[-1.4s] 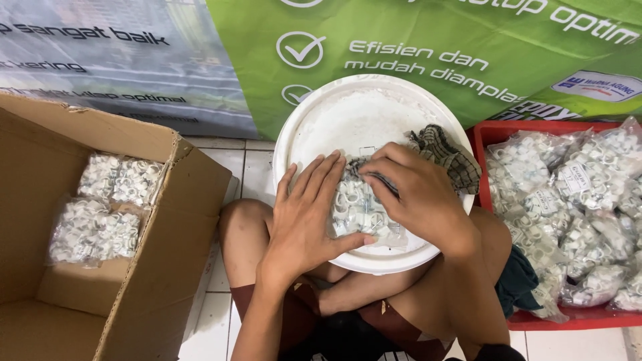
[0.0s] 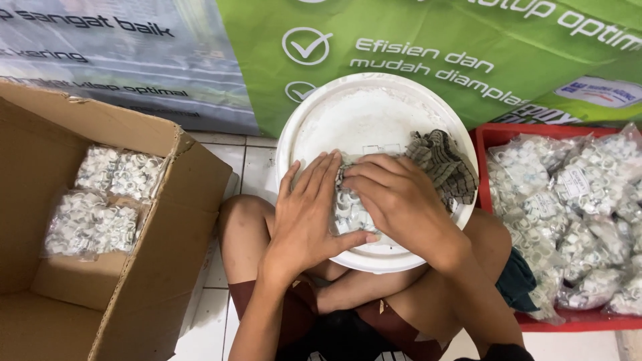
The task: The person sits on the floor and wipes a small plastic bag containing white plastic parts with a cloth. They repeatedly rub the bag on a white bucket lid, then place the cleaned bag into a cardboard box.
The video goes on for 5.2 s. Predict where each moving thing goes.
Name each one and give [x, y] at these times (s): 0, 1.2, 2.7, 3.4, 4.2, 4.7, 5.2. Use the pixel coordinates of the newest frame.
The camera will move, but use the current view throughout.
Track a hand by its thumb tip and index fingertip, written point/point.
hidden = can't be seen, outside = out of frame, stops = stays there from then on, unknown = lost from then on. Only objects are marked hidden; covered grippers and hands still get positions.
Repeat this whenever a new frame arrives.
small clear bag of white plastic parts: [359, 206] [361, 195] [371, 194] [372, 194] [368, 197] stops
gray checkered cloth: [439, 168] [422, 176] [430, 187] [434, 175] [439, 158] stops
right hand: [360, 188]/[346, 184] [365, 222]/[349, 215] [412, 245]/[402, 252] [407, 230]/[395, 227] [398, 193]/[386, 191] [391, 181]/[380, 171] [383, 182]/[370, 177]

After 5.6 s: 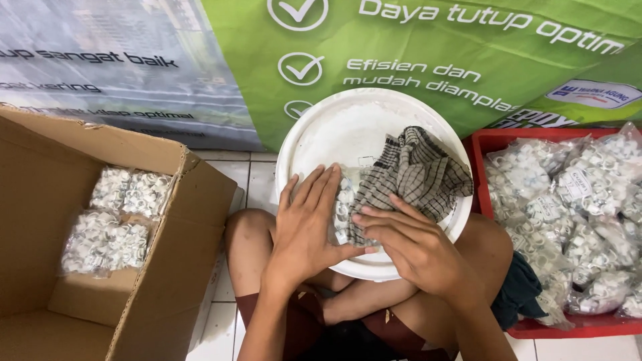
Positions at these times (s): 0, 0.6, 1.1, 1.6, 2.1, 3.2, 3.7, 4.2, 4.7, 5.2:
small clear bag of white plastic parts: [356, 206] [358, 206] [368, 206] [369, 207] [369, 208] [365, 211] [360, 214] [358, 212] [360, 208] [362, 207]
gray checkered cloth: [416, 178] [410, 185] [418, 187] [422, 183] [429, 172] [420, 164] [420, 168] [414, 173] [411, 179] [415, 180]
left hand: [375, 250]/[338, 167] [343, 245]/[342, 171] [377, 250]/[341, 166] [378, 249]/[340, 167] [379, 248]/[341, 167] [378, 248]/[339, 168] [374, 241]/[338, 170] [365, 241]/[340, 170] stops
right hand: [379, 237]/[362, 231] [376, 246]/[365, 247] [405, 245]/[389, 244] [405, 238]/[392, 237] [404, 227]/[394, 219] [370, 193]/[358, 183] [363, 200]/[349, 198] [362, 221]/[345, 218] [367, 238]/[356, 232] [384, 239]/[374, 232]

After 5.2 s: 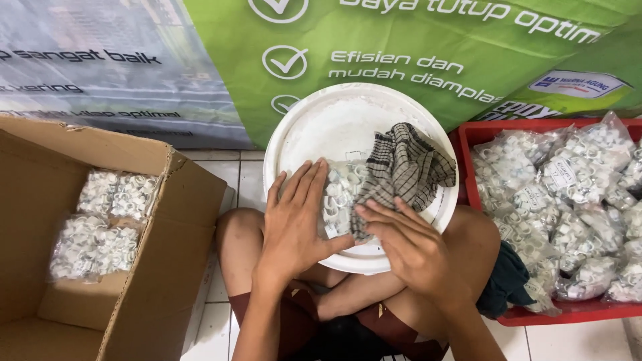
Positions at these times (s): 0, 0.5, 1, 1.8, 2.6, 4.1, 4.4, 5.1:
small clear bag of white plastic parts: [349, 201] [360, 202] [358, 203] [304, 228] outside [74, 298] [84, 294] [83, 290]
gray checkered cloth: [403, 172] [420, 141] [403, 146] stops
left hand: [354, 238]/[327, 164] [365, 239]/[323, 162] [357, 253]/[333, 158] [334, 249]/[275, 157] outside [66, 289]/[70, 285] [75, 291]/[79, 289] [70, 283]/[76, 287]
right hand: [372, 231]/[362, 225] [404, 177]/[388, 163] [375, 205]/[384, 184] [342, 207]/[386, 143] outside/[17, 154] [92, 287]/[111, 282] [96, 291]/[116, 286] [102, 287]/[108, 288]

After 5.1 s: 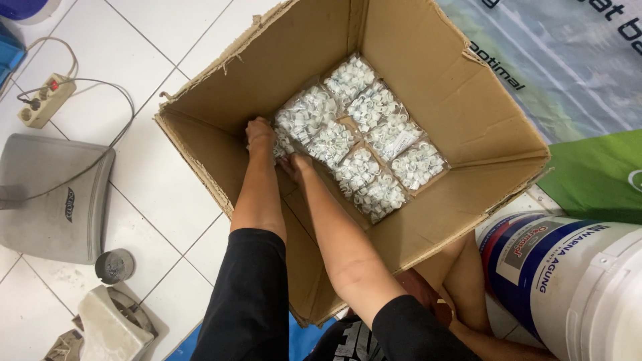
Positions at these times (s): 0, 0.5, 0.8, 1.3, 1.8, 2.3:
left hand: [264, 125]/[265, 131] [274, 119]/[273, 123] [323, 91]/[325, 76] [584, 269]/outside outside outside
right hand: [288, 153]/[288, 154] [292, 146]/[299, 146] [333, 119]/[334, 105] [580, 256]/[628, 212] outside outside

